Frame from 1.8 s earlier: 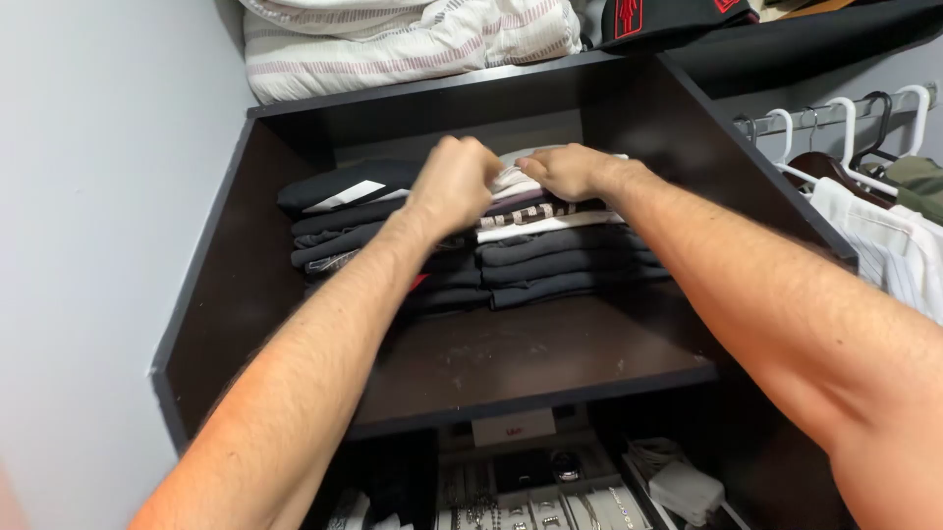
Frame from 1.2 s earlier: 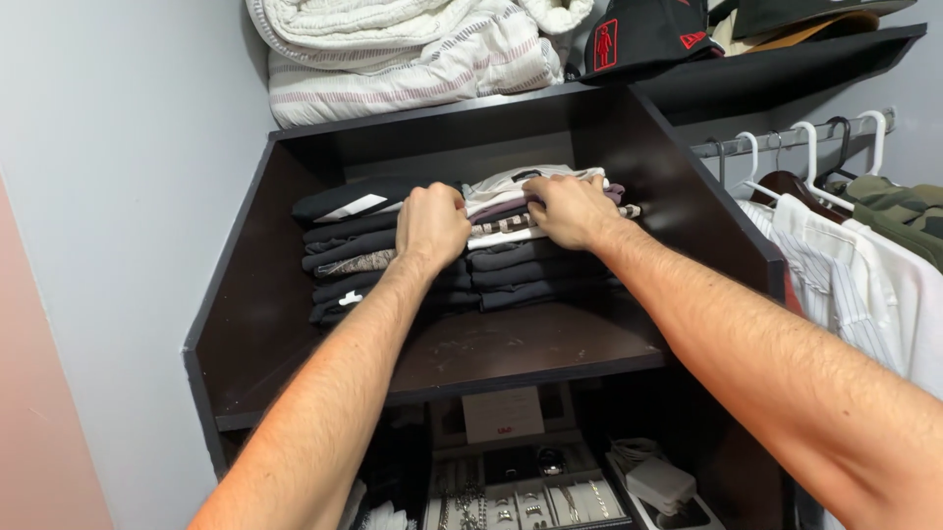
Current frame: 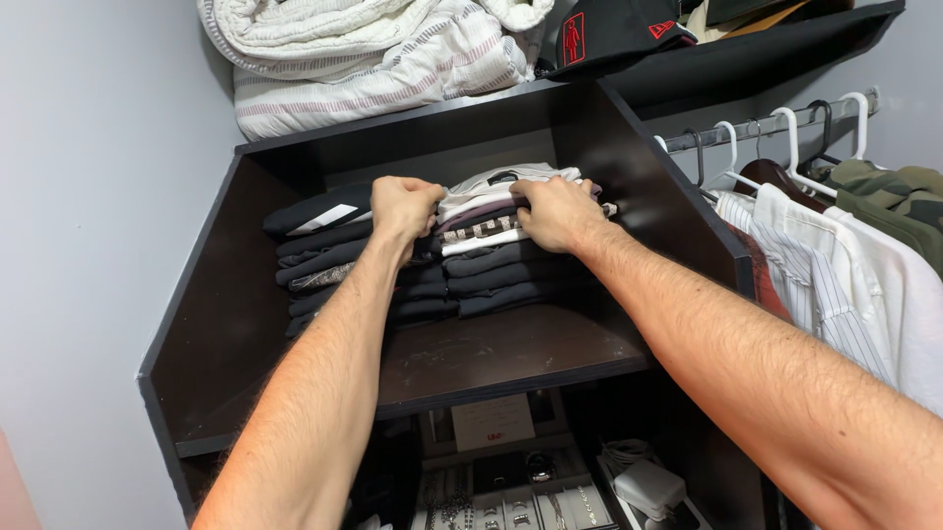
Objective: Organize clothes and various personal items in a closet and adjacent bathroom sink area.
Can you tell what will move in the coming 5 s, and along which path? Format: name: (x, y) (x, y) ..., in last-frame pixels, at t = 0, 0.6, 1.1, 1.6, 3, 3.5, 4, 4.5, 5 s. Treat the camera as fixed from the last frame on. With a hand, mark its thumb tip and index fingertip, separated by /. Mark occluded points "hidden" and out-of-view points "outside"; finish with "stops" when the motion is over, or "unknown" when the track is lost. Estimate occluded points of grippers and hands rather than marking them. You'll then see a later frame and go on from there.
left hand: (440, 193)/(437, 200) (480, 198)/(483, 204) (422, 279)/(427, 284) outside unknown
right hand: (522, 213)/(516, 190) (513, 217)/(509, 190) (508, 208)/(509, 188) outside outside outside unknown

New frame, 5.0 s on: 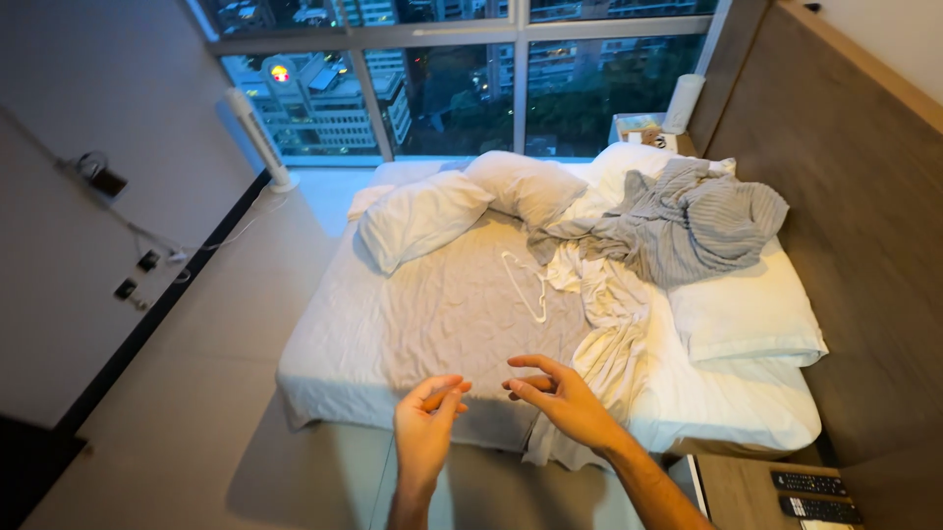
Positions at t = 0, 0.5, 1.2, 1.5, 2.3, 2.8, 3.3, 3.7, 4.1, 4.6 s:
left hand: (456, 391)/(459, 379) (535, 312)/(543, 309) outside outside unknown
right hand: (518, 386)/(509, 364) (601, 328)/(599, 317) outside unknown

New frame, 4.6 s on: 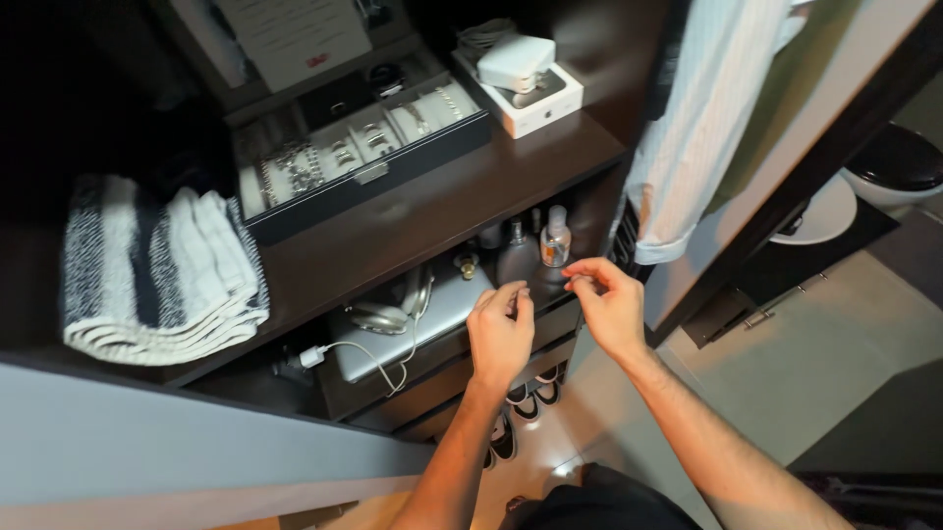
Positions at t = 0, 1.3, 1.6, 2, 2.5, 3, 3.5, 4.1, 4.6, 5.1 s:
small clear spray bottle with orange label: (556, 241) (582, 237) (613, 292) (721, 403) outside outside hidden hidden outside outside
left hand: (523, 290)/(522, 282) (577, 264)/(546, 258) (595, 313)/(558, 304) (664, 386)/(633, 360) (866, 509)/(821, 458) outside outside outside outside outside
right hand: (577, 274)/(570, 268) (595, 294)/(586, 286) (609, 304)/(601, 296) (686, 373)/(678, 361) (896, 495)/(879, 473) outside outside outside outside (778, 69)/(752, 66)

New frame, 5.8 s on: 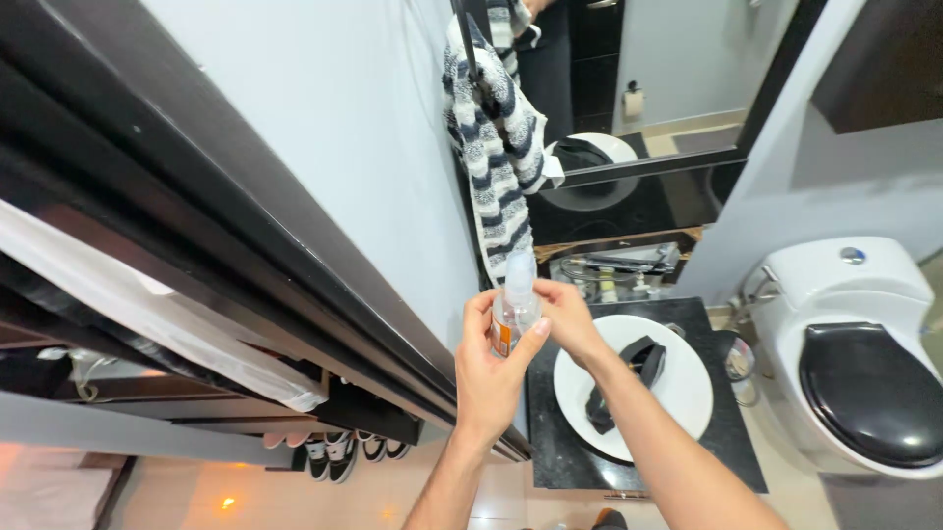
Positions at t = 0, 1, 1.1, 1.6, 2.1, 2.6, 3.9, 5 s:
small clear spray bottle with orange label: (514, 309) outside outside (776, 465) (762, 388) (759, 351) hidden hidden
left hand: (542, 326)/(509, 298) outside/(654, 523) outside/(680, 503) (764, 443)/(755, 415) (761, 390)/(749, 370) (746, 377)/(737, 357) (755, 446)/(744, 407) (125, 242)/(122, 226)
right hand: (516, 304)/(507, 297) outside outside (778, 462)/(783, 463) (761, 390)/(768, 385) (758, 352)/(767, 346) (776, 424)/(776, 406) (179, 239)/(179, 242)

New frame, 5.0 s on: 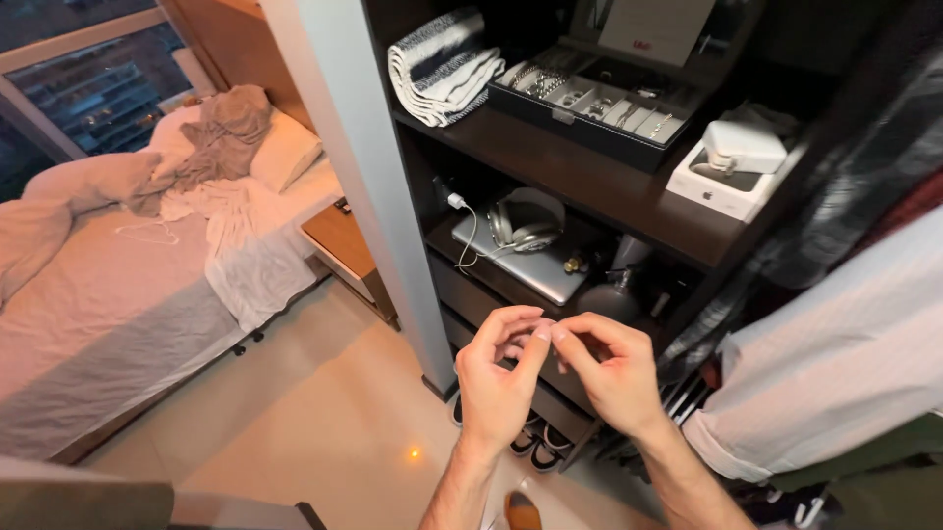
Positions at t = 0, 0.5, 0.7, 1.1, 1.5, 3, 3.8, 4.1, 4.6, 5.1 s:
dark gray soap dispenser with chrome pump: (609, 302) (609, 302) (609, 302) (590, 297) (612, 311) (558, 413) outside outside outside outside
left hand: (544, 331)/(539, 312) (521, 238)/(522, 231) (523, 233)/(526, 233) (563, 277)/(572, 254) (597, 310)/(599, 267) (498, 388)/(568, 375) outside outside outside outside
right hand: (561, 332)/(554, 330) (506, 275)/(506, 273) (506, 266)/(508, 272) (526, 283)/(528, 290) (555, 308)/(555, 319) (536, 392)/(578, 390) outside outside outside outside

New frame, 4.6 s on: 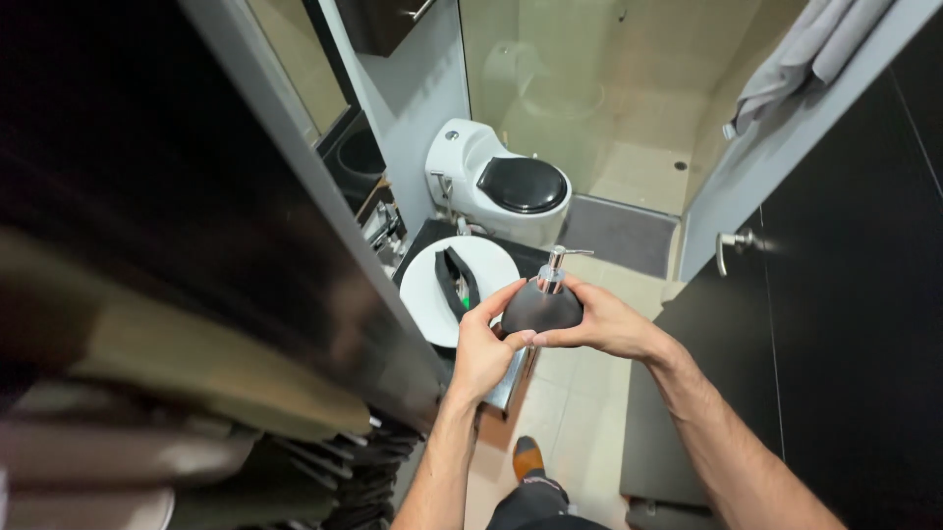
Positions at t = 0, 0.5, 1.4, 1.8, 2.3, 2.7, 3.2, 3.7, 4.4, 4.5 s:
dark gray soap dispenser with chrome pump: (542, 306) (494, 158) (365, 108) (336, 125) (344, 138) (354, 129) (354, 129) hidden hidden hidden
left hand: (539, 336)/(527, 280) (499, 191)/(477, 161) (377, 130)/(357, 127) (355, 142)/(338, 151) (357, 146)/(345, 155) (358, 138)/(346, 146) (362, 39)/(342, 43) outside (51, 139)/(20, 151) (17, 171)/outside
right hand: (537, 338)/(537, 288) (499, 186)/(486, 159) (387, 127)/(360, 120) (355, 134)/(323, 134) (365, 144)/(334, 152) (368, 130)/(363, 128) (374, 26)/(365, 28) outside (91, 115)/(82, 127) (64, 153)/(57, 164)

